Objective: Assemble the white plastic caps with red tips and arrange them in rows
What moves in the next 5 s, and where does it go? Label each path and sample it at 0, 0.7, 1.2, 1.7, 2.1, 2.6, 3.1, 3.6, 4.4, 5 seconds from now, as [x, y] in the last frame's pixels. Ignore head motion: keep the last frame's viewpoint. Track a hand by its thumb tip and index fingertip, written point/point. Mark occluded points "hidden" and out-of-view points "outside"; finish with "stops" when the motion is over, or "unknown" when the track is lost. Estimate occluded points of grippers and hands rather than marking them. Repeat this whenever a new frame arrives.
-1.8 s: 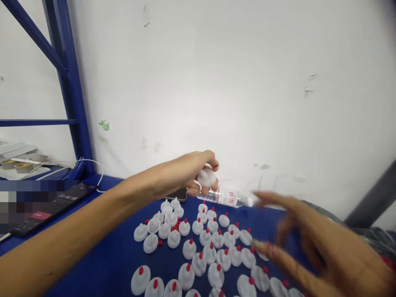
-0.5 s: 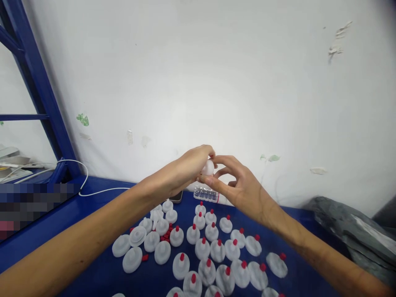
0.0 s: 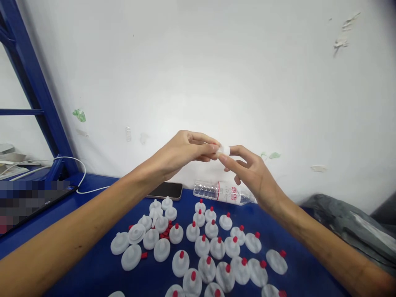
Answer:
white plastic cap: [223, 152] [225, 150] [203, 187] [186, 215] stops
white plastic cap: [155, 206] [155, 206] [155, 206] [167, 202] [176, 199] [187, 195] [197, 185] [205, 185] stops
small red tip: [215, 145] [217, 149] [205, 174] [195, 194] [189, 207] stops
left hand: [223, 146]/[222, 149] [222, 147]/[221, 147] [196, 175]/[193, 175] [195, 214]/[187, 209] [180, 210]/[174, 202] [184, 197]/[170, 197] [178, 217]/[174, 210] [175, 229]/[172, 222] [176, 220]/[172, 214] [194, 183]/[199, 188]
right hand: [221, 156]/[223, 157] [224, 155]/[224, 158] [231, 147]/[222, 152] [223, 153]/[216, 158] [221, 155]/[215, 160] [206, 174]/[202, 169] [203, 187]/[205, 183] [202, 188]/[204, 185] [201, 191]/[202, 185] [203, 193]/[204, 174]

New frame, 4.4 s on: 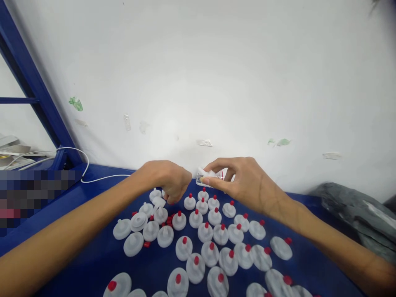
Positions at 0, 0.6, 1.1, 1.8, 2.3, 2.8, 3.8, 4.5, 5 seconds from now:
white plastic cap: [207, 174] [207, 175] [209, 168] [177, 201] stops
white plastic cap: [167, 192] [167, 192] [167, 192] [167, 192] [167, 192] [198, 163] [210, 170] stops
small red tip: hidden [197, 171] [204, 164] [190, 181] [180, 191] stops
left hand: [178, 208]/[174, 202] [196, 171]/[201, 176] [205, 167]/[206, 172] [184, 199]/[177, 194] [172, 189]/[166, 184] [191, 159]/[189, 162] [176, 215]/[172, 206] [175, 214]/[169, 209] [191, 168]/[194, 173]
right hand: [203, 179]/[204, 173] [206, 181]/[207, 162] [204, 174]/[208, 157] [209, 165]/[208, 160] [211, 165]/[208, 165] [203, 174]/[201, 160] [205, 177]/[204, 165] stops

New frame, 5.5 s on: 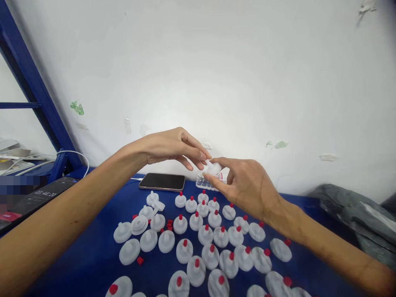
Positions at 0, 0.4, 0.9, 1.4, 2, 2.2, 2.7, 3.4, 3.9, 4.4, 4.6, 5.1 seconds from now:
white plastic cap: [212, 168] [212, 169] [170, 204] [174, 210] stops
white plastic cap: [158, 206] [158, 206] [158, 206] [158, 206] [158, 206] [160, 206] [174, 189] [225, 156] [220, 172] [208, 180] [207, 180] [200, 194]
small red tip: [206, 160] [207, 160] hidden hidden [173, 205] stops
left hand: [206, 160]/[211, 161] [206, 162]/[211, 164] [175, 197]/[174, 198] [181, 209]/[176, 205] [163, 203]/[159, 196] [163, 207]/[159, 202] [170, 191]/[165, 193] [185, 175]/[185, 177] [146, 202]/[145, 204] [137, 210]/[131, 214] [138, 217]/[134, 216] [138, 197]/[135, 197]
right hand: [209, 175]/[208, 166] [203, 177]/[206, 163] [210, 170]/[208, 160] [213, 171]/[208, 166] [212, 173]/[208, 175] [210, 174]/[208, 176] [204, 185]/[198, 170] [213, 166]/[215, 147] [208, 178]/[208, 162] [203, 186]/[202, 170] [202, 187]/[201, 171] [197, 199]/[192, 177]

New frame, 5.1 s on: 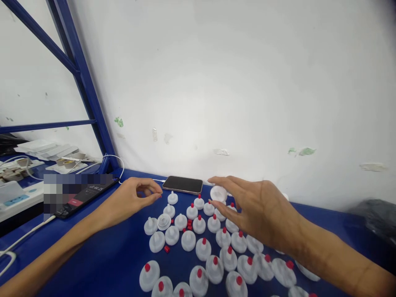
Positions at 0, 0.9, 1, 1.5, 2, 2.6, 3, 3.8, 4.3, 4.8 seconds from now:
white plastic cap: [218, 195] [197, 252] [196, 251] [176, 263] [180, 262] stops
white plastic cap: [172, 235] hidden hidden hidden hidden [175, 224] [196, 222] [199, 221] [199, 227] [190, 224]
small red tip: [161, 196] [190, 236] [190, 235] [181, 251] [180, 254] stops
small red tip: [167, 248] [167, 248] [167, 248] [167, 248] [167, 248] [167, 248] [167, 248] [175, 229] [186, 221] [180, 218]
left hand: [164, 194]/[162, 195] [192, 238]/[191, 234] [193, 239]/[191, 234] [188, 251]/[188, 252] [184, 261]/[188, 250] [175, 219]/[173, 225] [183, 222]/[184, 211] [174, 229]/[177, 231] [184, 221]/[186, 218] [177, 216]/[184, 217]
right hand: [215, 200]/[210, 179] [180, 271]/[189, 206] [180, 273]/[187, 209] [205, 216]/[199, 184] [205, 218]/[195, 190] [202, 225]/[195, 213] [195, 236]/[192, 219] [200, 233]/[198, 221] [201, 241]/[199, 228] [193, 241]/[192, 195]

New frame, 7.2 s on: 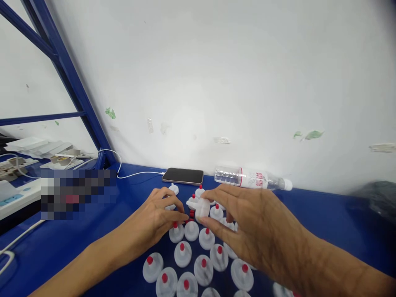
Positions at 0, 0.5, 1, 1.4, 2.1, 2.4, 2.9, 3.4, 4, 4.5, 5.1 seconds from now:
white plastic cap: [201, 208] [199, 208] [202, 212] [199, 214] [181, 212] [177, 219] stops
white plastic cap: [164, 215] [164, 215] [164, 215] hidden hidden hidden [165, 213] [177, 202] [201, 201] stops
small red tip: [187, 219] [186, 215] [183, 208] [190, 212] [181, 212] [176, 212] stops
left hand: [176, 217]/[190, 222] [179, 220]/[184, 224] [181, 213]/[185, 205] [179, 217]/[193, 211] [164, 209]/[184, 211] [175, 211]/[192, 208] [171, 211]/[168, 209] [175, 200]/[175, 196] [181, 213]/[191, 200] [182, 222]/[201, 205] [185, 224]/[202, 206]
right hand: [203, 217]/[200, 196] [202, 217]/[200, 199] [207, 221]/[202, 204] [205, 220]/[204, 216] [205, 203]/[198, 186] [204, 205]/[196, 187] [205, 204]/[198, 191] [194, 226]/[185, 191] [203, 211]/[196, 190] stops

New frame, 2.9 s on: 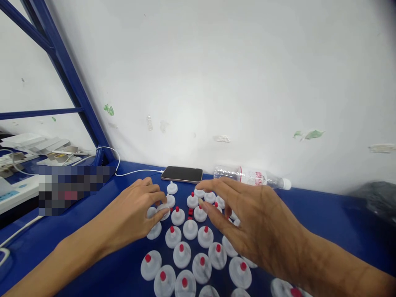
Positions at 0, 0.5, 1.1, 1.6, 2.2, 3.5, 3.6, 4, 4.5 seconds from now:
white plastic cap: [163, 211] [176, 200] [201, 199] [202, 201] [202, 201] [209, 195] [210, 192] [210, 189] [205, 187]
left hand: [169, 209]/[167, 207] [174, 198]/[173, 194] [180, 211]/[190, 198] [180, 220]/[200, 204] [184, 222]/[201, 204] unknown
right hand: [204, 202]/[197, 189] [193, 224]/[184, 190] [203, 210]/[196, 188] [205, 209]/[198, 189] [202, 211]/[198, 190] [213, 204]/[203, 186] [212, 203]/[202, 181] [208, 207]/[204, 183] [202, 201]/[200, 185]

